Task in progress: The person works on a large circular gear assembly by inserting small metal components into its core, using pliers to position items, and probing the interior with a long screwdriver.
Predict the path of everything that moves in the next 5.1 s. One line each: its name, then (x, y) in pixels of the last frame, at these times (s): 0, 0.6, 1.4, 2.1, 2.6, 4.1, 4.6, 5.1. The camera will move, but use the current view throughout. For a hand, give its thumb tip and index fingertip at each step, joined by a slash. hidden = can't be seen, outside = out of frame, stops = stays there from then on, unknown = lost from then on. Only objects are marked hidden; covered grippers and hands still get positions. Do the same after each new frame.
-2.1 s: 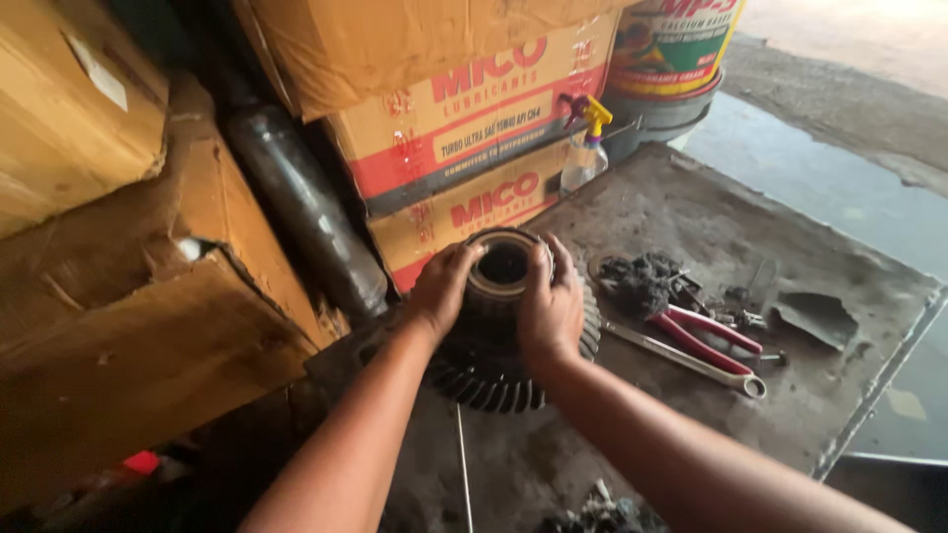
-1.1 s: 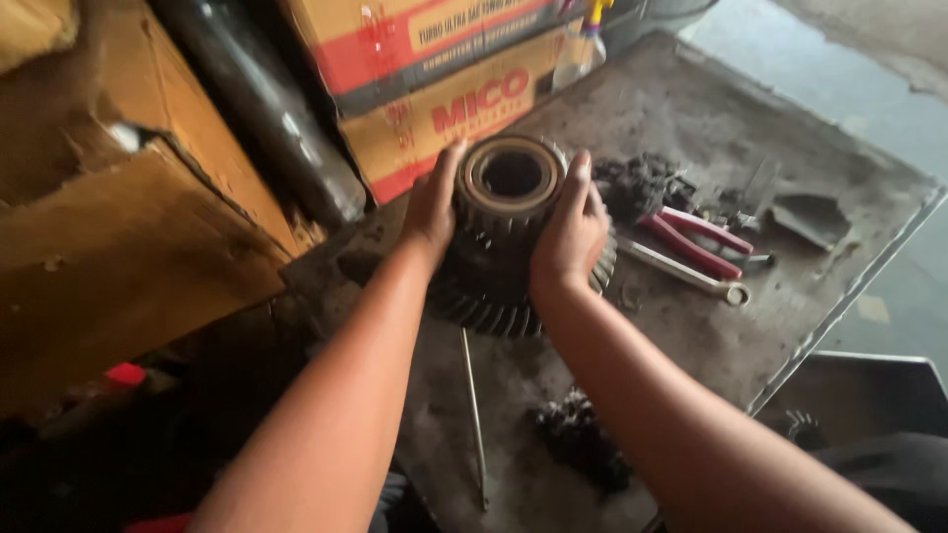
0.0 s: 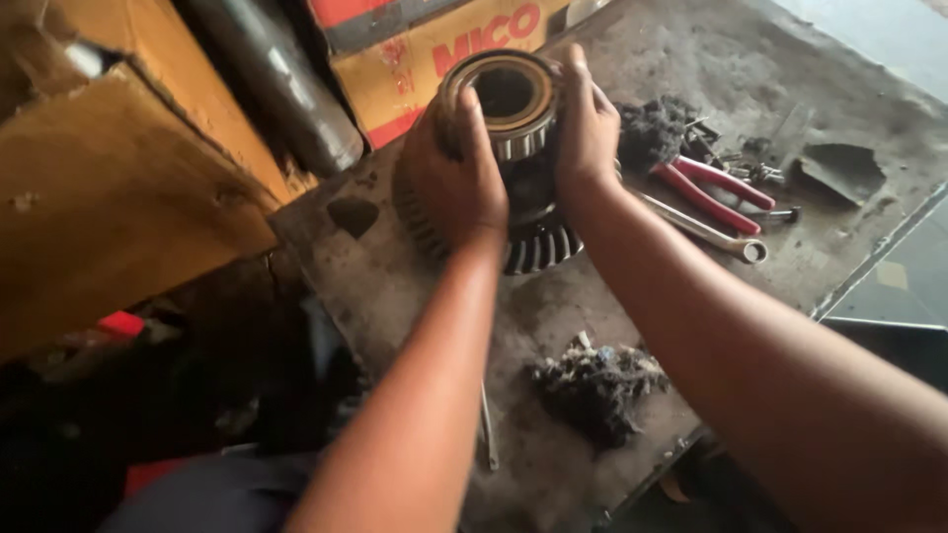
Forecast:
long silver ring wrench: (692, 227) (692, 227) (698, 222) (695, 187) (678, 196) (717, 178) (684, 203) (686, 151)
left hand: (469, 97)/(455, 93) (517, 122)/(425, 71) (561, 192)/(561, 167) (563, 188)/(549, 169) (567, 192)/(551, 160) (551, 206)/(561, 154) (557, 199)/(560, 157) (556, 195)/(556, 155)
right hand: (576, 61)/(540, 75) (625, 121)/(628, 126) (622, 204)/(632, 191) (642, 175)/(652, 193) (612, 164)/(630, 193) (608, 156)/(632, 174) (579, 170)/(597, 192) (580, 164)/(621, 161)

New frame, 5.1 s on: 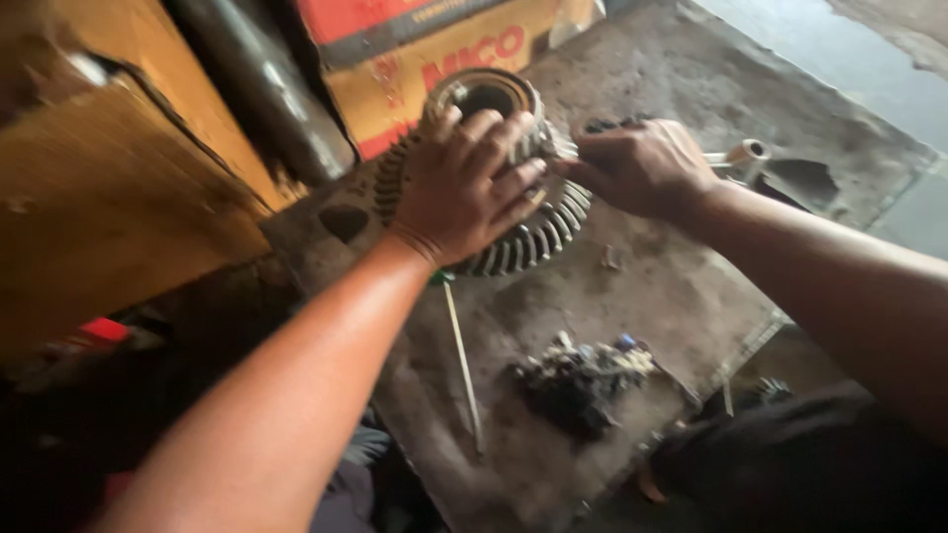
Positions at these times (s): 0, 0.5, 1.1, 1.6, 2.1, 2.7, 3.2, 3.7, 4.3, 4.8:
long silver ring wrench: (652, 160) (656, 245) (656, 186) (682, 168) (669, 194) (669, 187) (652, 195) (645, 223) (653, 241) (644, 249)
left hand: (534, 200)/(534, 163) (525, 215)/(532, 169) (539, 202)/(541, 167) (536, 216)/(544, 160) (531, 223)/(539, 176) (549, 201)/(541, 169) (544, 204)/(542, 174) (533, 205)/(537, 168) (543, 204)/(542, 166) (531, 207)/(538, 166)
right hand: (557, 172)/(596, 169) (571, 181)/(571, 212) (572, 164)/(601, 160) (569, 147)/(610, 168) (564, 164)/(574, 172) (557, 172)/(578, 174) (562, 174)/(573, 172) (563, 169)/(565, 182) (570, 177)/(571, 195) (564, 182)/(564, 199)

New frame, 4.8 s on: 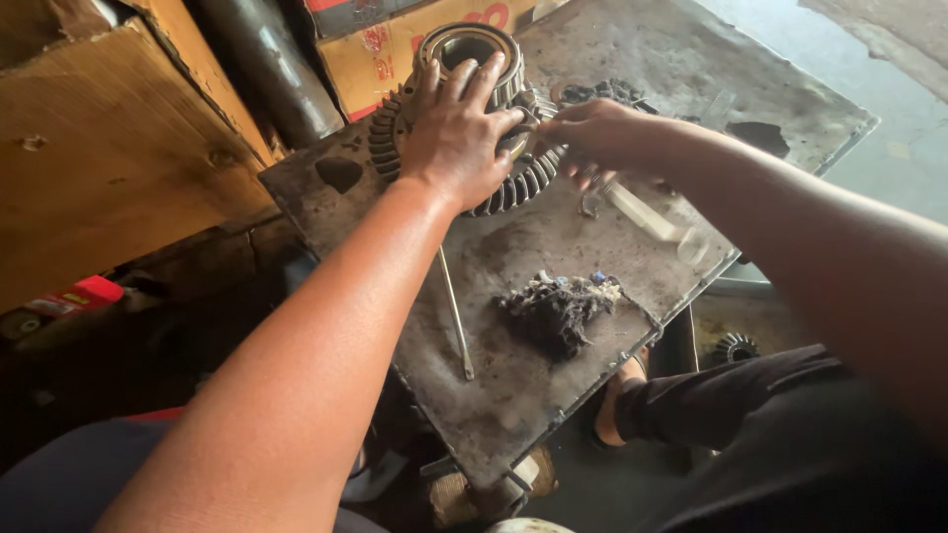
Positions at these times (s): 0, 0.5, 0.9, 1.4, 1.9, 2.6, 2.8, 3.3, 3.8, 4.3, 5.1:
long silver ring wrench: (616, 194) (622, 173) (539, 230) (636, 139) (633, 162) (629, 167) (623, 147) (630, 131) (600, 206) (630, 141) (617, 143)
right hand: (544, 131)/(545, 151) (554, 122)/(559, 142) (521, 136)/(505, 154) (551, 120)/(580, 141) (547, 120)/(578, 154) (543, 121)/(573, 153) (547, 118)/(569, 145) (550, 120)/(588, 135) (537, 137)/(530, 166) (552, 119)/(574, 141) (543, 115)/(558, 135)

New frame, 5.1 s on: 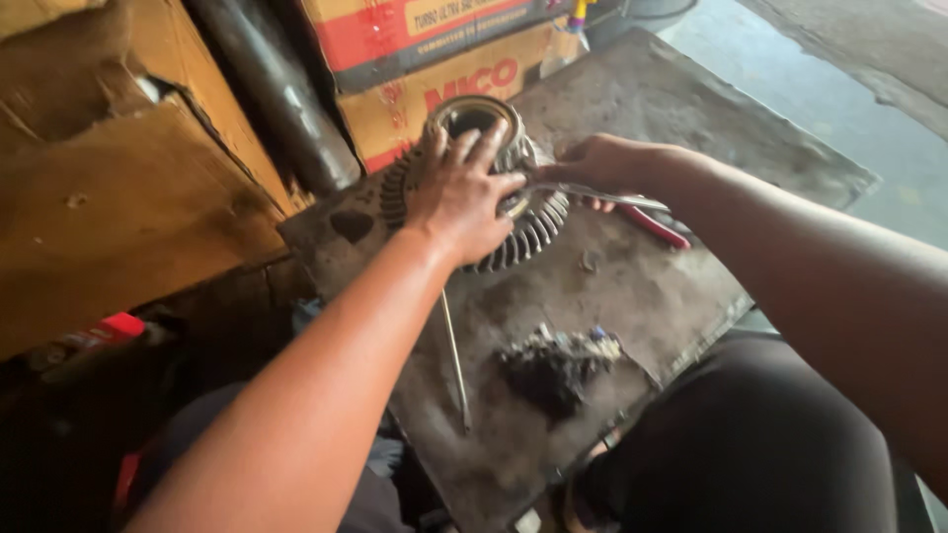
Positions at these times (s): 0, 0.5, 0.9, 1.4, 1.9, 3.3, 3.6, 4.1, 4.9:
long silver ring wrench: (613, 197) (577, 202) (612, 183) (625, 178) (621, 180) (618, 194) (620, 187) (608, 244) (574, 263)
left hand: (526, 210)/(526, 177) (500, 220)/(510, 192) (537, 196)/(535, 167) (530, 198)/(527, 168) (513, 200)/(518, 175) (523, 204)/(520, 179) (525, 202)/(523, 177) (516, 201)/(517, 171) (525, 205)/(528, 174)
right hand: (541, 169)/(557, 186) (524, 194)/(543, 211) (546, 164)/(564, 184) (545, 169)/(545, 175) (544, 175)/(556, 184) (541, 186)/(549, 187) (546, 179)/(547, 172) (534, 176)/(535, 190) (536, 182)/(532, 202)

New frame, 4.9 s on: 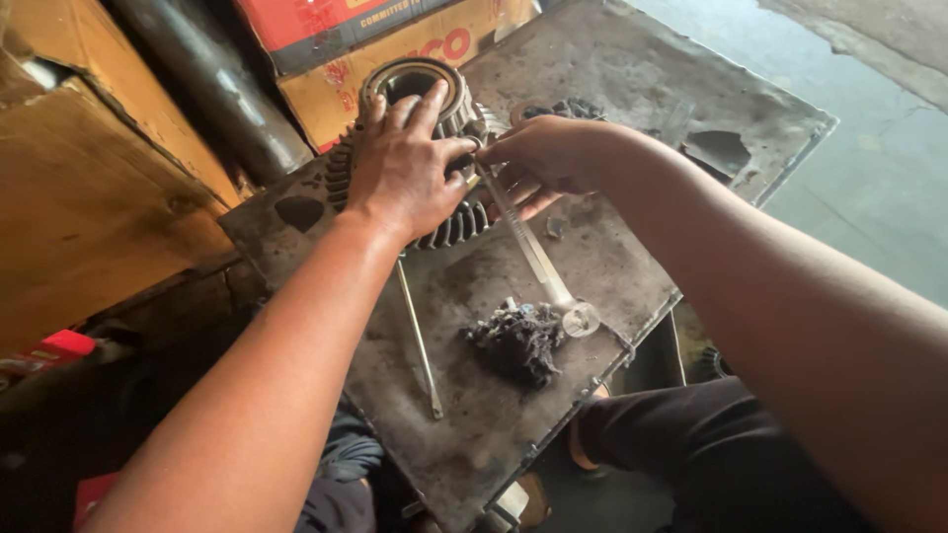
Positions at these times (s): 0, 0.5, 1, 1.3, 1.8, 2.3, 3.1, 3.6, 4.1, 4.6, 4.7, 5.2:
long silver ring wrench: (527, 241) (573, 146) (574, 200) (576, 155) (489, 251) (575, 140) (564, 181) (574, 215) (565, 149) (519, 253) (539, 246) (574, 187)
left hand: (467, 180)/(469, 146) (462, 175)/(471, 134) (462, 180)/(464, 144) (465, 177)/(469, 143) (456, 183)/(462, 148) (456, 180)/(463, 134) (458, 193)/(463, 154) (465, 183)/(462, 143) (458, 197)/(466, 150) (471, 192)/(467, 152) (472, 189)/(465, 153) (429, 165)/(408, 99)
right hand: (477, 154)/(477, 178) (498, 136)/(508, 141) (486, 157)/(492, 168) (503, 142)/(524, 151) (471, 167)/(462, 181) (507, 138)/(532, 149) (500, 170)/(505, 184) (491, 154)/(489, 171) (492, 149)/(523, 156) (477, 174)/(474, 201) (477, 170)/(476, 194) (511, 151)/(525, 146)

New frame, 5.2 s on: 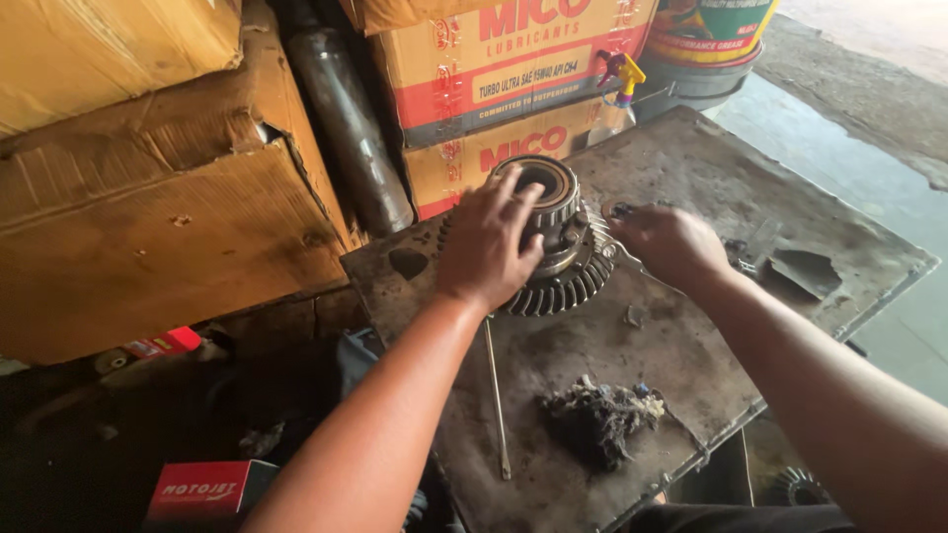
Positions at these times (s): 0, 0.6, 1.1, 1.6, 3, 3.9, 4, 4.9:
long silver ring wrench: (670, 275) (722, 303) (722, 303) (722, 303) (683, 288) (662, 300) (659, 306) (669, 302)
left hand: (541, 239)/(535, 184) (535, 246)/(513, 243) (542, 258)/(521, 250) (543, 259)/(521, 250) (573, 276)/(568, 232) (571, 275)/(556, 241) (571, 268)/(557, 237) (571, 273)/(567, 231)
right hand: (611, 234)/(621, 230) (559, 243)/(581, 231) (568, 243)/(582, 231) (567, 243)/(576, 232) (613, 266)/(620, 255) (583, 228)/(589, 244) (582, 231)/(585, 251) (592, 240)/(583, 247)

